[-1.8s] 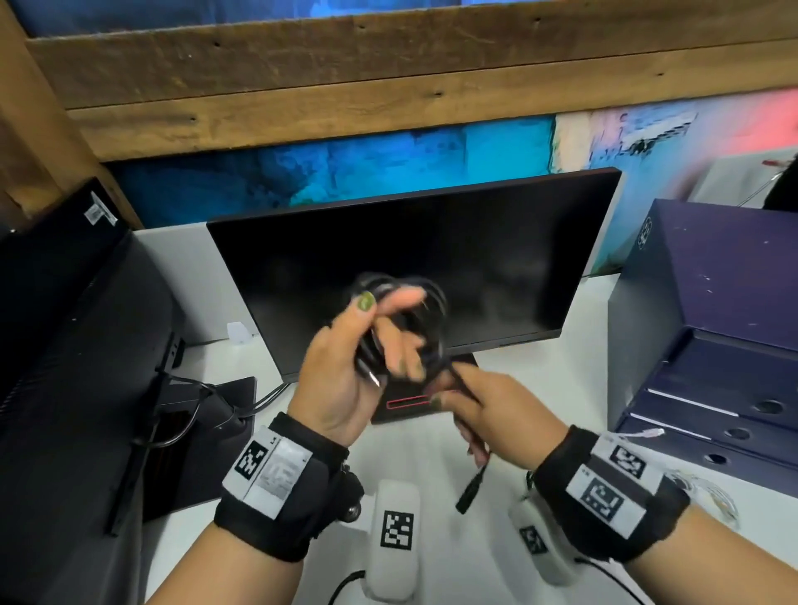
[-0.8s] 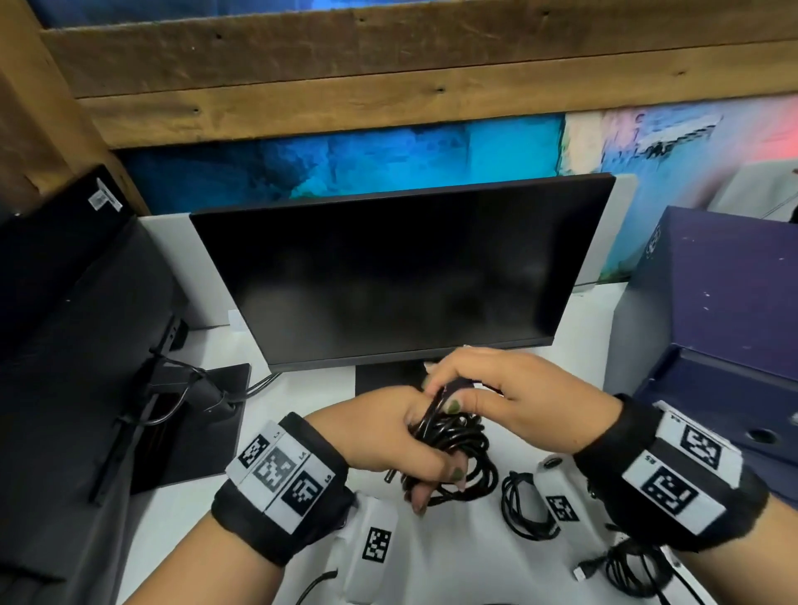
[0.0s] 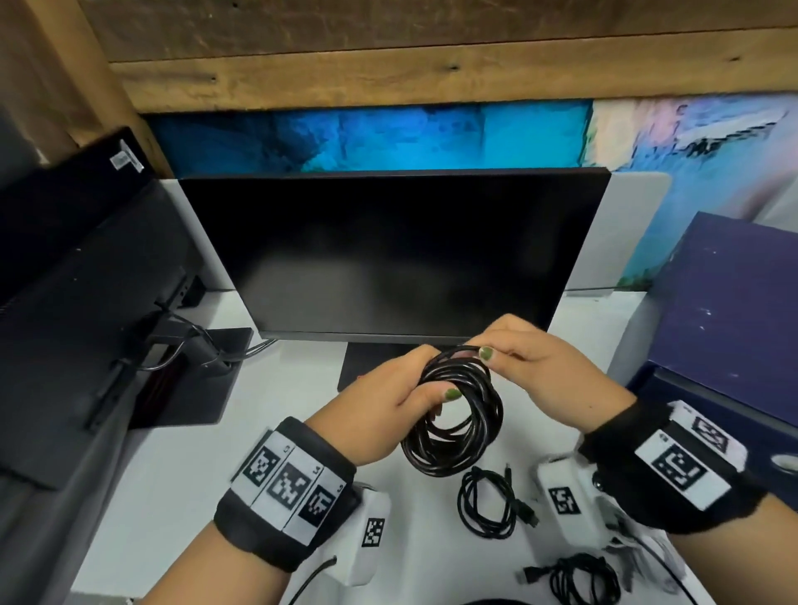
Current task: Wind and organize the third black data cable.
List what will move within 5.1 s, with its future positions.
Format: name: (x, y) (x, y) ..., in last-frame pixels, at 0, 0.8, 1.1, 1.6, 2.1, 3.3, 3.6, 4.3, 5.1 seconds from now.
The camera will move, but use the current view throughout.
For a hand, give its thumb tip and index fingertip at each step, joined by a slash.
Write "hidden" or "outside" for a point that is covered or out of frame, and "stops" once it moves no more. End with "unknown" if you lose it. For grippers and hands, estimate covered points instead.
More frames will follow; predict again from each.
large coiled black cable: (454, 414) (459, 400) (470, 403) (468, 405) (452, 396) (404, 382) (388, 385) (371, 374) (359, 379)
left hand: (456, 379)/(453, 382) (458, 363)/(455, 360) (475, 368)/(466, 362) (462, 374)/(463, 354) (454, 371)/(458, 349) (403, 351)/(406, 343) (390, 352)/(391, 350) (368, 335)/(383, 324) (358, 345)/(375, 333)
right hand: (476, 348)/(453, 356) (449, 397)/(441, 379) (473, 408)/(452, 361) (476, 420)/(433, 358) (444, 412)/(429, 345) (396, 378)/(392, 368) (385, 382)/(380, 375) (421, 374)/(391, 349) (413, 360)/(395, 350)

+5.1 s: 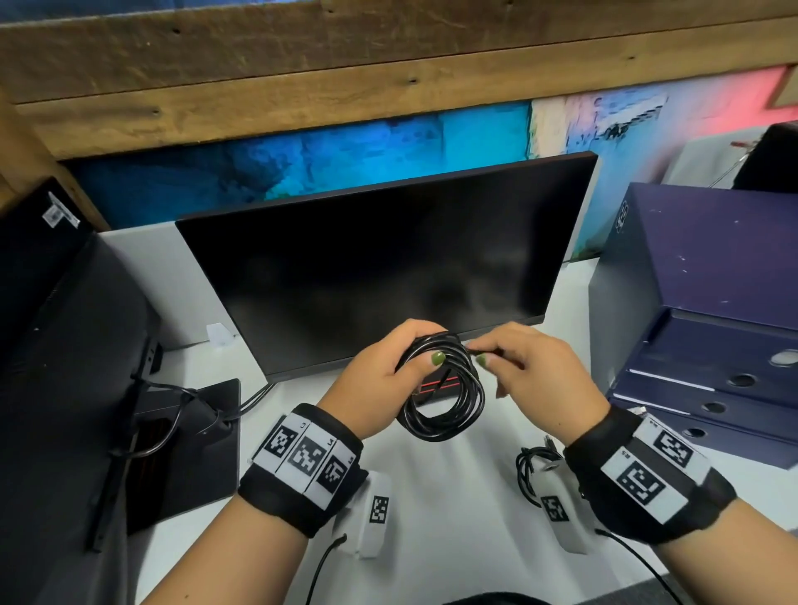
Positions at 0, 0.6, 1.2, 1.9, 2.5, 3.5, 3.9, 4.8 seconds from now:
large coiled black cable: (440, 387) (452, 380) (448, 400) (455, 414) (479, 403) (459, 380) stops
left hand: (435, 353)/(449, 337) (448, 343)/(468, 332) (447, 363)/(463, 355) (460, 383)/(475, 372) (479, 375)/(477, 332) (458, 351)/(447, 337) (465, 354)/(455, 327) (452, 345)/(446, 332)
right hand: (484, 355)/(463, 350) (473, 388)/(455, 362) (459, 409)/(442, 396) (497, 397)/(442, 380) (460, 410)/(455, 363) (459, 390)/(464, 388) (467, 400)/(472, 376) (467, 390)/(502, 408)

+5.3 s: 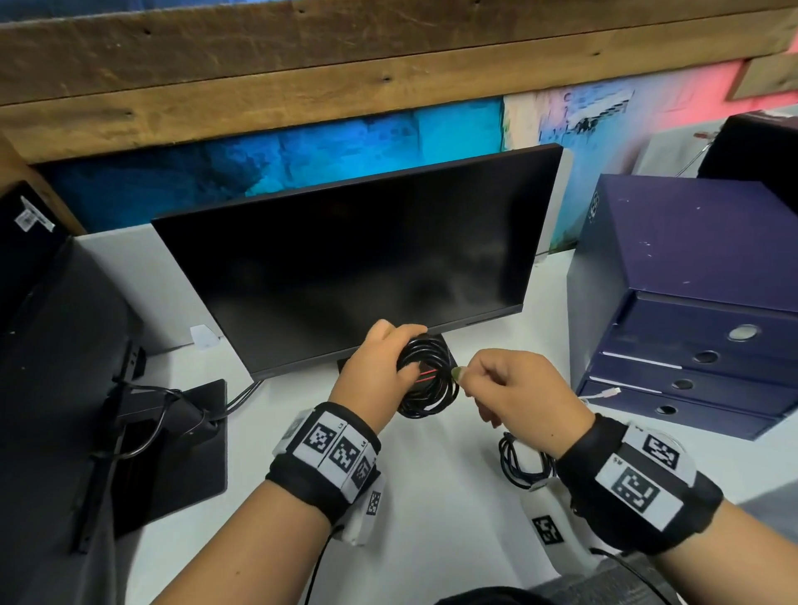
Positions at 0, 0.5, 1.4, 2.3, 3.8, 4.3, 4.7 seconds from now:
large coiled black cable: (428, 375) (410, 364) (458, 399) (452, 360) (443, 346) (449, 355) (449, 372)
left hand: (417, 362)/(428, 326) (384, 344)/(393, 329) (466, 386)/(463, 355) (412, 319)/(433, 314) (432, 346)/(432, 338) (441, 355)/(453, 349) (450, 388)/(452, 364)
right hand: (456, 368)/(473, 395) (440, 379)/(463, 401) (499, 319)/(494, 351) (465, 366)/(458, 356) (458, 358)/(451, 334) (469, 363)/(459, 336) (466, 380)/(460, 343)

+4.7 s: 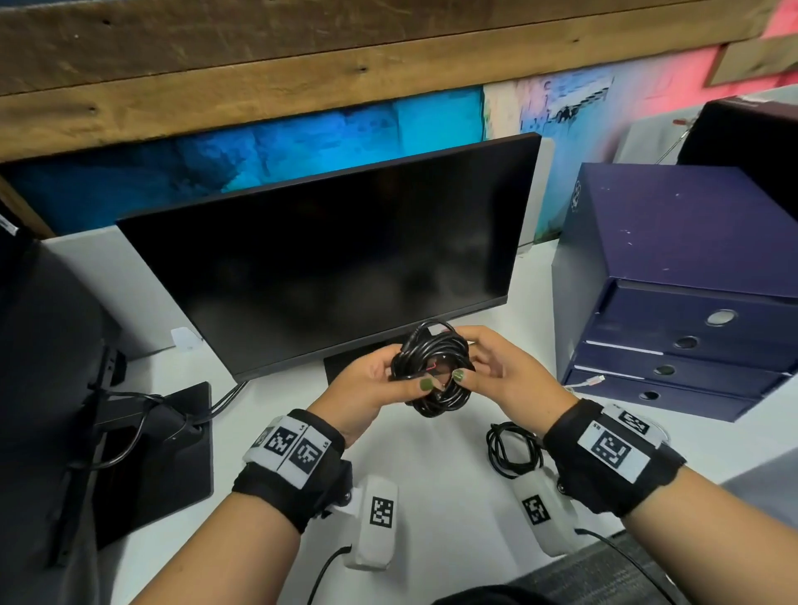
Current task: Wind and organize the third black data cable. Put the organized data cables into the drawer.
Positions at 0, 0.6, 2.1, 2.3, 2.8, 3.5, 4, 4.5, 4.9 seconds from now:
large coiled black cable: (431, 368) (455, 404) (633, 309) (657, 273) (712, 333) (710, 350) (725, 349) (707, 349) (689, 361)
purple drawer with white interior: (713, 318) (713, 318) outside outside outside outside outside outside outside
left hand: (432, 384)/(434, 359) (448, 399)/(450, 379) (614, 305)/(614, 279) (659, 293)/(658, 250) (704, 334)/(736, 313) (721, 351)/(706, 328) (702, 345)/(729, 304) (730, 346)/(718, 285) (705, 330)/(683, 321)
right hand: (448, 375)/(442, 338) (478, 399)/(472, 367) (736, 366)/(734, 321) (770, 370)/(742, 349) outside/(744, 364) outside/(743, 358) outside/(745, 355) outside/(748, 353) (797, 384)/(746, 348)

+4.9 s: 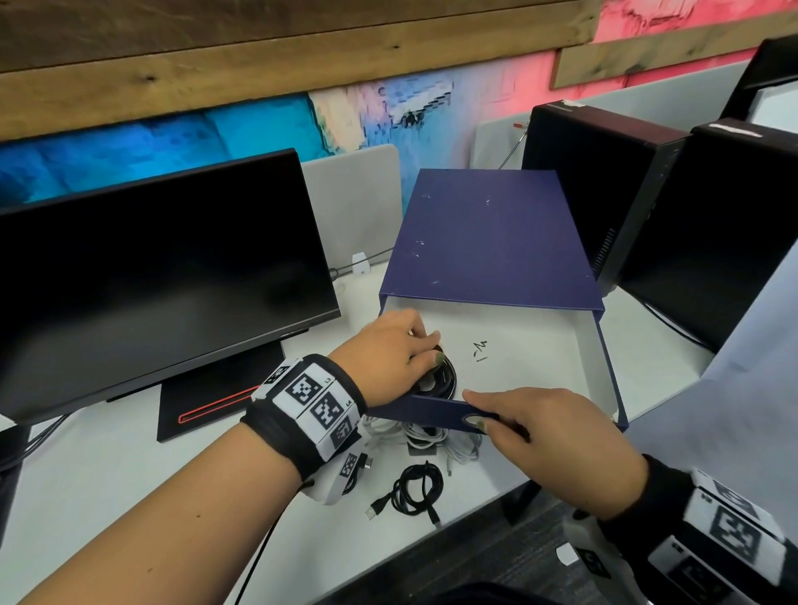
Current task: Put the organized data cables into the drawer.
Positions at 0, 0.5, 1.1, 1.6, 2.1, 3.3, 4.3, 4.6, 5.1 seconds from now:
large coiled black cable: (435, 375) (437, 371) (436, 361) (437, 329) (434, 322) hidden hidden hidden hidden
small coiled black cable: (334, 469) (334, 469) (334, 469) (334, 469) (334, 469) (334, 469) (305, 454) (300, 423) (301, 354)
small coiled black cable: (415, 489) (415, 489) (415, 489) (415, 489) (415, 489) (415, 489) (397, 490) (378, 450) (473, 320)
purple drawer with white interior: (503, 367) (502, 366) (499, 367) (501, 369) (500, 369) (496, 344) (498, 344) (498, 344) (480, 345)
left hand: (440, 345)/(441, 334) (442, 385)/(462, 352) (439, 377)/(435, 354) (441, 324)/(439, 308) (451, 338)/(413, 354) (305, 412)/(319, 413) (307, 482)/(291, 481) (294, 434)/(299, 431) (295, 362)/(299, 357)
right hand: (477, 401)/(447, 366) (476, 398)/(445, 368) (472, 406)/(442, 373) (477, 413)/(444, 380) (482, 423)/(451, 391) (481, 369)/(462, 338) (399, 505)/(404, 485) (379, 467)/(385, 455) (480, 346)/(488, 333)

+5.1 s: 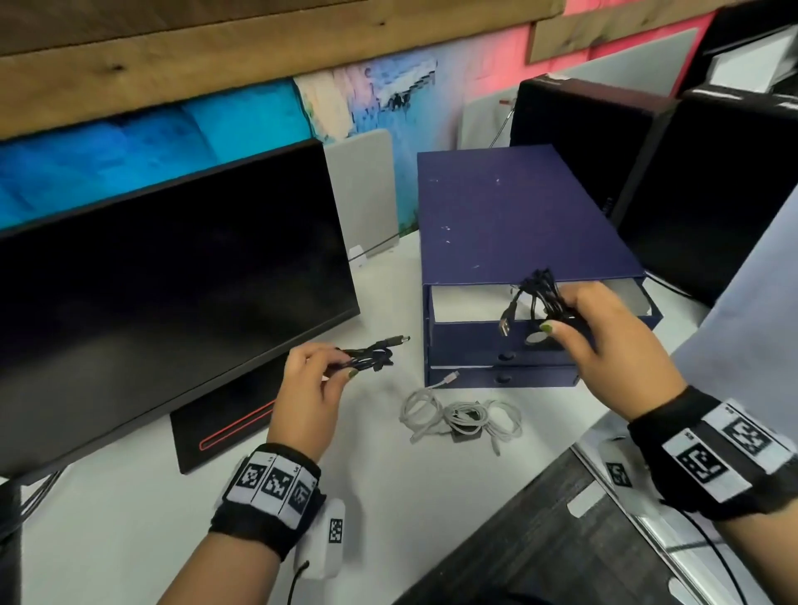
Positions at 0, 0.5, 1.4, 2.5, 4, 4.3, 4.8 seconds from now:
small coiled black cable: (367, 358) (509, 301) (498, 324) (523, 295) hidden hidden hidden
small coiled black cable: (541, 301) (596, 299) (564, 316) (577, 285) hidden hidden hidden
purple drawer with white interior: (530, 324) (547, 341) (547, 346) (547, 346) (540, 311) stops
bundle of white cables: (461, 418) (461, 418) (461, 418) (461, 418) (443, 416) (445, 421) (473, 421)
left hand: (346, 367)/(351, 361) (468, 312)/(478, 301) (505, 325)/(484, 344) (506, 309)/(505, 315) (421, 338)/(453, 296) stops
right hand: (549, 325)/(552, 312) (590, 320)/(587, 317) (560, 323)/(554, 314) (537, 329)/(528, 316) (465, 436)/(450, 399) (463, 440)/(450, 413) (488, 446)/(479, 408)

